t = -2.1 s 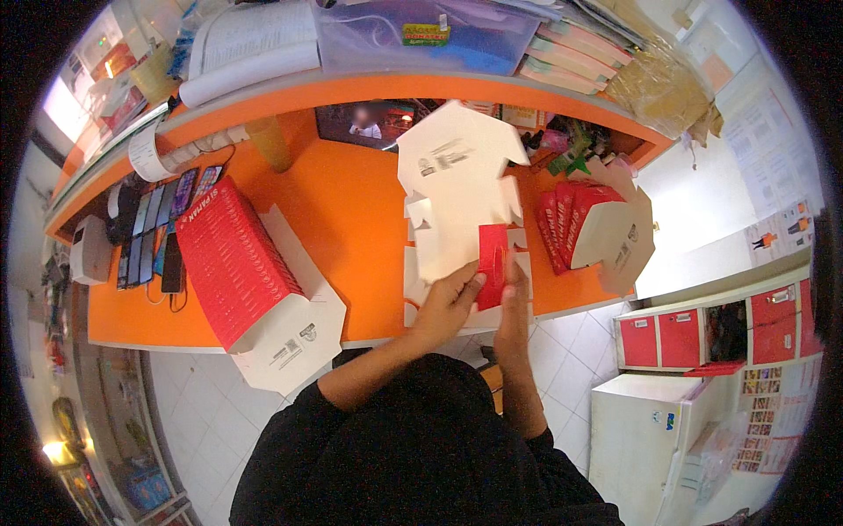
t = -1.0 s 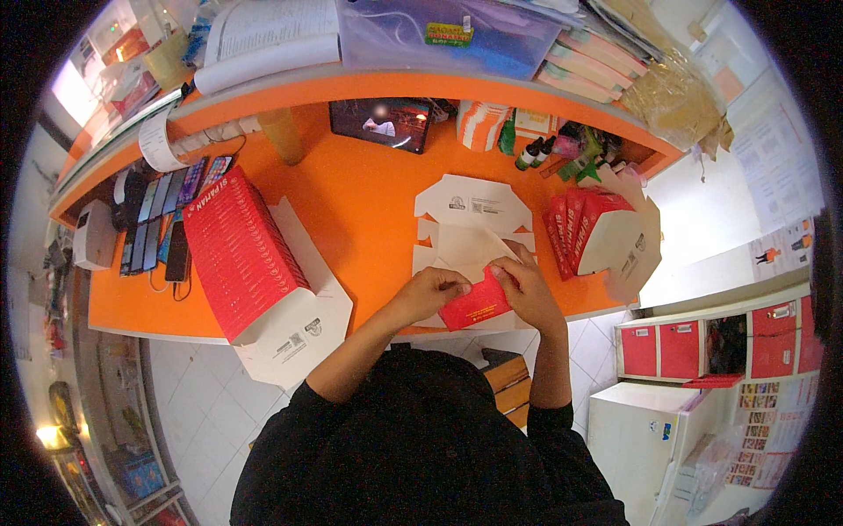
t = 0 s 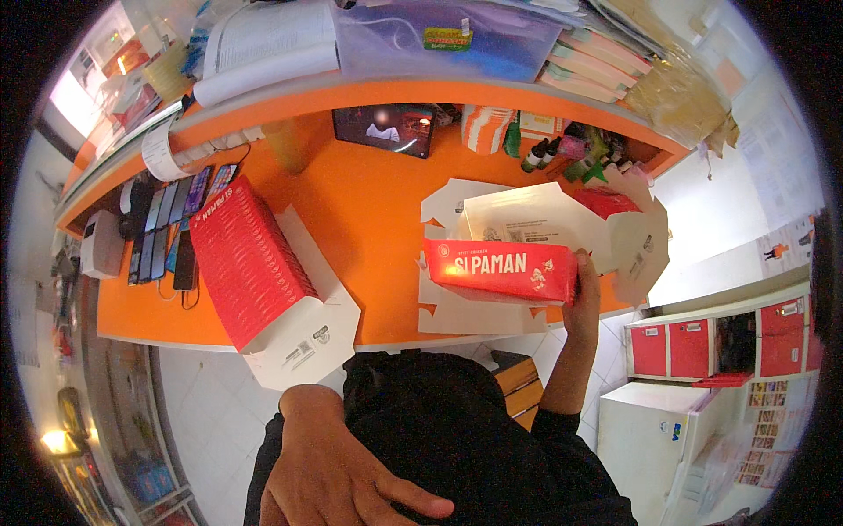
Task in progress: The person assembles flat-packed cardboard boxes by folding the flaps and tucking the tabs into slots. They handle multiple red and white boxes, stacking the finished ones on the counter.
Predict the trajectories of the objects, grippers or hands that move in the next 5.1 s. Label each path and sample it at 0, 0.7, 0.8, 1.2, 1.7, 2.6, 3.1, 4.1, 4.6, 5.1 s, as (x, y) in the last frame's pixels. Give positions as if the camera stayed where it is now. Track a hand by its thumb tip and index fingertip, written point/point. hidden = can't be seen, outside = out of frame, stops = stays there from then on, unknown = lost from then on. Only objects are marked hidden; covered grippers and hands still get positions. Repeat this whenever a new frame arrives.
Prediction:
red and white cardboard box: (514, 252) (479, 262) (461, 263) (462, 284) (460, 287) (445, 255) (441, 261) (426, 243) (533, 227) (523, 221)
stack of flat white box blanks: (477, 305) (477, 305) (477, 305) (477, 305) (477, 305) (477, 305) (477, 305) (496, 268) (429, 291) (425, 281)
left hand: outside (461, 327)/(461, 298) (458, 319)/(455, 302) (458, 308)/(457, 308) (460, 294)/(466, 294) (426, 241)/(436, 229) (434, 247)/(452, 246) (450, 286)/(454, 275) (486, 257)/(500, 253) (431, 298)/(415, 281)
right hand: (585, 257)/(566, 259) (553, 249)/(543, 234) (547, 246)/(543, 233) (516, 262)/(518, 257) (486, 273)/(492, 264) (452, 296)/(467, 266) (465, 307)/(470, 280) (529, 282)/(553, 267) (485, 289)/(505, 273) (471, 296)/(478, 286)

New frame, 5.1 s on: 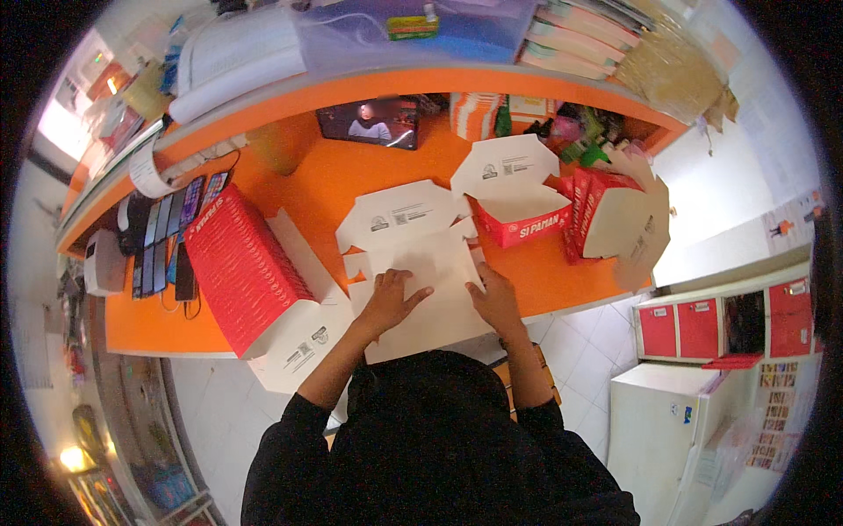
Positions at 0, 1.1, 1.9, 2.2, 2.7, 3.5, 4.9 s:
red and white cardboard box: (416, 270) (403, 236) (427, 285) (442, 277) (444, 277) (464, 244) (417, 309)
stack of flat white box blanks: (419, 276) (364, 292) stops
left hand: (428, 292)/(412, 275) (442, 277)/(452, 265) (431, 311)/(439, 305) (429, 306)/(438, 303) (437, 300)/(447, 299) (398, 367)/(409, 306) (433, 309)/(442, 301)
right hand: (469, 287)/(476, 276) (449, 309)/(458, 265) (449, 278)/(443, 265) (455, 265)/(453, 256) (452, 274)/(451, 272) (540, 222)/(523, 213) (435, 293)/(429, 279)

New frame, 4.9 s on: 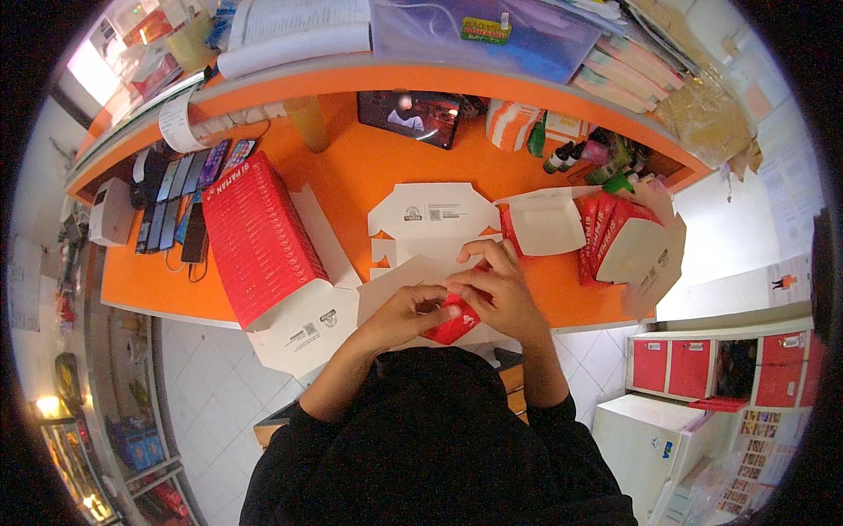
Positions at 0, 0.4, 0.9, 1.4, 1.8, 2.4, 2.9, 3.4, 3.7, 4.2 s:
red and white cardboard box: (437, 305) (428, 251) (421, 250) (432, 249) (436, 256) (443, 251) (449, 248) (480, 261) (571, 265) (535, 199)
left hand: (453, 307)/(461, 301) (407, 246)/(419, 233) (408, 252)/(420, 237) (398, 230)/(418, 216) (394, 227)/(394, 199) (413, 243)/(427, 229) (457, 259)/(472, 252) (420, 314)/(448, 306) (409, 281)/(424, 271) (426, 298)/(427, 271)
right hand: (458, 291)/(454, 276) (436, 313)/(433, 281) (451, 291)/(462, 265) (450, 302)/(465, 269) (454, 323)/(474, 287) (461, 304)/(465, 274) (464, 282)/(474, 264) (491, 338)/(484, 324) (516, 289)/(523, 266) (520, 252)/(528, 230)

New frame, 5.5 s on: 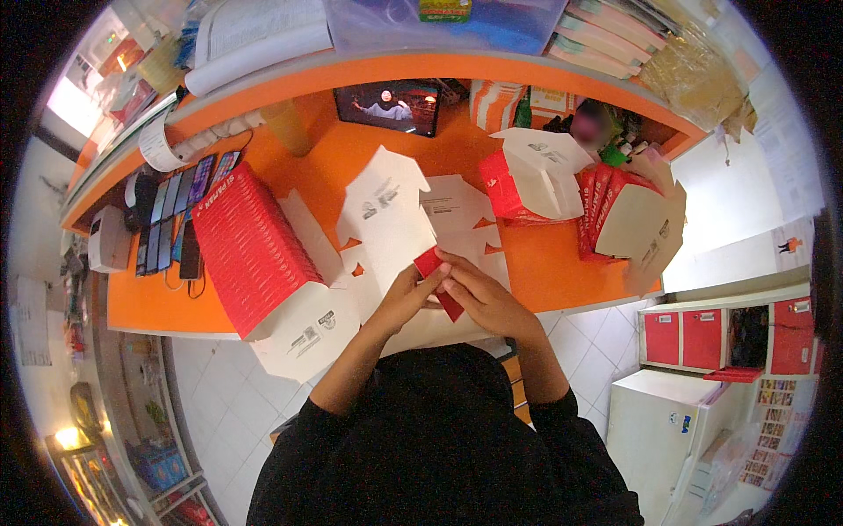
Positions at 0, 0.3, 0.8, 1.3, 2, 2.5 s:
red and white cardboard box: (533, 178) (533, 178) (546, 152) (552, 160) stops
red and white cardboard box: (402, 250) (398, 245) (398, 241) (404, 237) (415, 231) (425, 209)
left hand: (442, 264)/(448, 267) (432, 264)/(433, 259) (426, 263)/(431, 261) (418, 244)/(430, 240) (438, 254)/(448, 250) (480, 275)/(489, 266)
right hand: (449, 284)/(442, 267) (486, 219)/(492, 204) (528, 186)/(530, 174) (481, 306)/(479, 248) (467, 304)/(467, 264) (485, 285)/(495, 246)

